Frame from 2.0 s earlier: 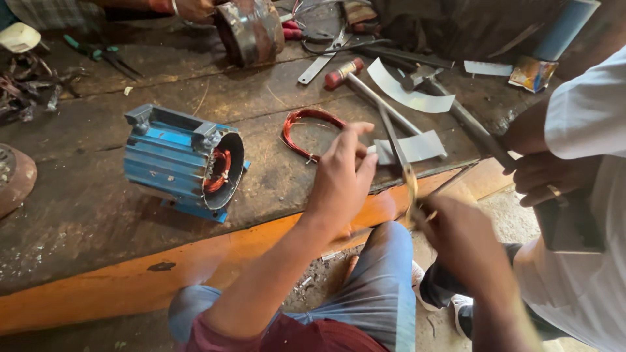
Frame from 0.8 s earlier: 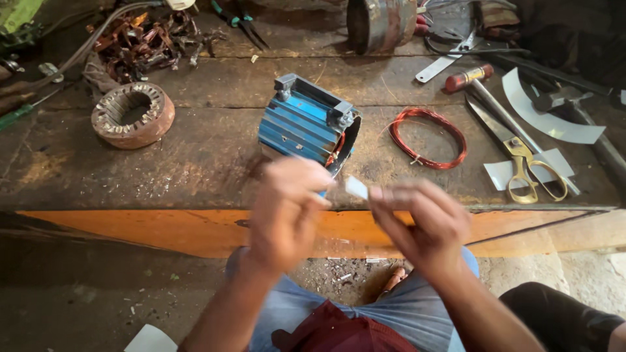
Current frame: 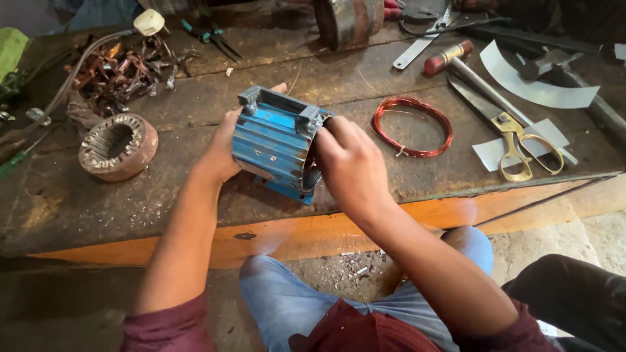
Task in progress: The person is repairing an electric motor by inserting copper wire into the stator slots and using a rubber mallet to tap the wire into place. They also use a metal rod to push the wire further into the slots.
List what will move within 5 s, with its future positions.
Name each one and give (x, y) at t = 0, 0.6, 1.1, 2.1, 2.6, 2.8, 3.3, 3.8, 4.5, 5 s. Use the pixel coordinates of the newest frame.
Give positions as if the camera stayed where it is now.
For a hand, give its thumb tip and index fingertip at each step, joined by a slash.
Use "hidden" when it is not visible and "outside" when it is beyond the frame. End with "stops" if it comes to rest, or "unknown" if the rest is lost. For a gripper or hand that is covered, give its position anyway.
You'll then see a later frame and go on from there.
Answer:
left hand: (268, 116)/(281, 89) (263, 116)/(277, 95) (254, 111)/(262, 102) (286, 201)/(248, 180) (314, 209)/(293, 182) (314, 208)/(294, 183) (268, 206)/(206, 148) (349, 229)/(332, 189) (291, 195)/(277, 180) (284, 218)/(283, 185)
right hand: (317, 152)/(317, 139) (309, 152)/(318, 143) (314, 150)/(320, 142) (323, 151)/(319, 119) (312, 198)/(314, 178) (313, 194)/(316, 177) (338, 190)/(340, 165) (361, 212)/(361, 180) (308, 198)/(318, 180) (319, 206)/(313, 186)

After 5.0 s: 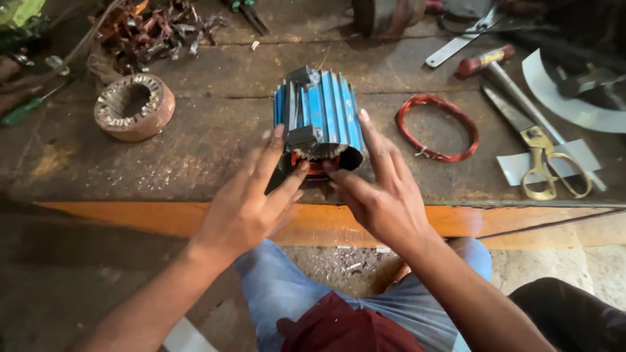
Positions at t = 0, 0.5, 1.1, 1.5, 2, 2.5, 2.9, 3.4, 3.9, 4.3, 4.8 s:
blue finned motor housing: (316, 121) (316, 121) (294, 135) (314, 160) (306, 140) (307, 137) (305, 135) (307, 140) (311, 132) (308, 132) (308, 107)
red-tipped mallet with metal handle: (518, 96) (518, 96) (518, 96) (510, 76) (370, 213) (378, 202) (354, 203) (351, 236) (413, 190) (454, 208) (425, 221)
left hand: (299, 196)/(303, 164) (311, 177)/(271, 75) (250, 115)/(233, 80) (320, 125)/(336, 106) (285, 131)/(297, 122) (289, 130)/(302, 111) (287, 122)/(301, 105) (290, 131)/(301, 123) (291, 132)/(301, 105) (285, 89)/(295, 82) (284, 130)/(268, 141)
right hand: (335, 190)/(333, 169) (328, 179)/(362, 106) (472, 168)/(482, 139) (542, 103)/(551, 89) (409, 255)/(410, 224) (386, 234)/(393, 201) (373, 238)/(364, 211) (372, 238)/(363, 222) (401, 221)/(407, 192) (444, 256)/(465, 221) (429, 263)/(435, 228)

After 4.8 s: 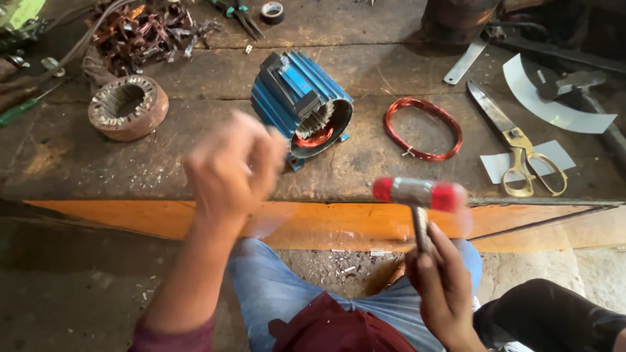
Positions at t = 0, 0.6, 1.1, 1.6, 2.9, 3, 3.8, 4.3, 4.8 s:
blue finned motor housing: (302, 106) (308, 124) (307, 126) (304, 126) (294, 134) (293, 129) (267, 133) (283, 128) (277, 127)
red-tipped mallet with metal handle: (420, 220) (361, 179) (390, 191) (374, 174) (352, 184) (404, 180) (512, 103) (502, 100) (499, 114)
left hand: (279, 128)/(263, 140) (267, 107)/(261, 76) (257, 106)/(262, 79) (260, 106)/(259, 79) (248, 108)/(261, 80) (245, 115)/(253, 79) (183, 53)/(187, 28) (264, 127)/(265, 109) (292, 182)/(287, 158)
right hand: (423, 262)/(430, 227) (402, 234)/(408, 196) (393, 228)/(390, 195) (388, 216)/(381, 184) (385, 230)/(377, 201) (424, 222)/(420, 198) (527, 126)/(526, 113) (534, 127)/(530, 112) (309, 175)/(295, 157)

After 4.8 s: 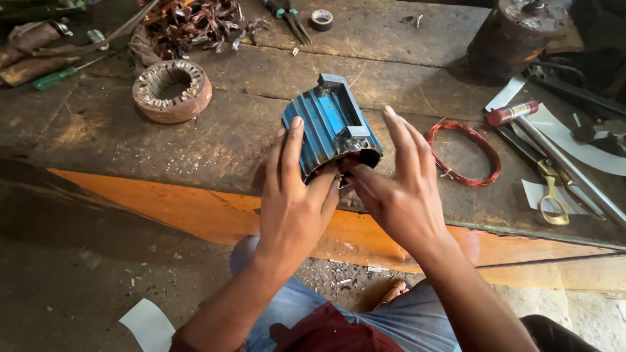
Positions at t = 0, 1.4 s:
blue finned motor housing: (332, 130) (342, 138)
loose coil of copper wire: (463, 153) (577, 320)
left hand: (336, 185)/(337, 161) (423, 224)/(427, 186)
right hand: (356, 181)/(348, 161) (622, 301)/(598, 285)

